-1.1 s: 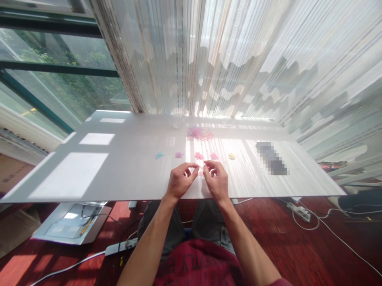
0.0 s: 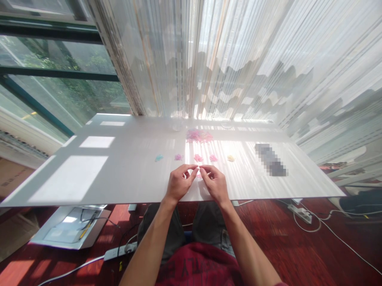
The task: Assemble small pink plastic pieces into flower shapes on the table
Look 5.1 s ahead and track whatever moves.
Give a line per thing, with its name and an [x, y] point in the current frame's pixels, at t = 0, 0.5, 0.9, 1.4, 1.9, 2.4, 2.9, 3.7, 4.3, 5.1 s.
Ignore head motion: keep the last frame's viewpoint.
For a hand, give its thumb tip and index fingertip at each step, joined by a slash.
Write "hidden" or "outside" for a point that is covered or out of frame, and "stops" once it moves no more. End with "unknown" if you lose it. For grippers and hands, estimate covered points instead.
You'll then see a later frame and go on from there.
right hand: [201, 169]/[199, 168] [202, 169]/[201, 170] [219, 161]/[218, 161] [216, 155]/[215, 156] [219, 158]/[216, 157] [214, 160]/[215, 161] [218, 158]/[218, 160] [219, 159]/[216, 160] [207, 174]/[204, 173] [203, 175]/[202, 177]

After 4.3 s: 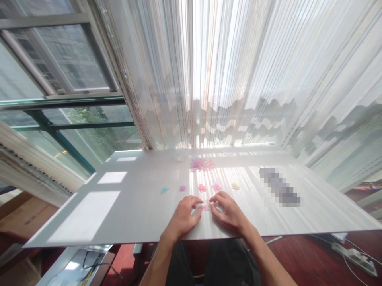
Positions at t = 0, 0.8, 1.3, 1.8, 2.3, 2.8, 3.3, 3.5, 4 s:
right hand: [213, 205]/[210, 204] [208, 206]/[208, 208] [208, 205]/[206, 207] [207, 206]/[205, 206] [207, 206]/[205, 206] [208, 206]/[207, 208] [209, 206]/[208, 208] [209, 206]/[208, 208] [219, 191]/[218, 191]

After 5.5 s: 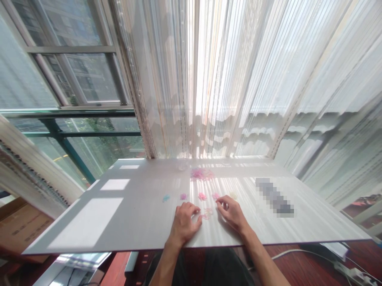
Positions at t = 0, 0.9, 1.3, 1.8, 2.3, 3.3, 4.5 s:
right hand: [219, 203]/[216, 204] [220, 195]/[219, 198] [216, 195]/[215, 196] [216, 200]/[213, 196] [207, 216]/[202, 211] [207, 215]/[203, 211] [207, 214]/[204, 215]

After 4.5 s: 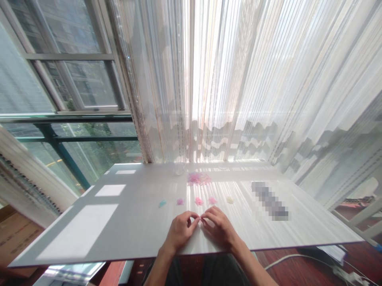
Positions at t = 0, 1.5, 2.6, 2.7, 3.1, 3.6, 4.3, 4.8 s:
right hand: [204, 219]/[201, 221] [208, 219]/[205, 221] [208, 218]/[207, 221] [207, 217]/[207, 220] [207, 215]/[207, 218] [215, 200]/[216, 202] [220, 201]/[218, 199] [218, 204]/[212, 199]

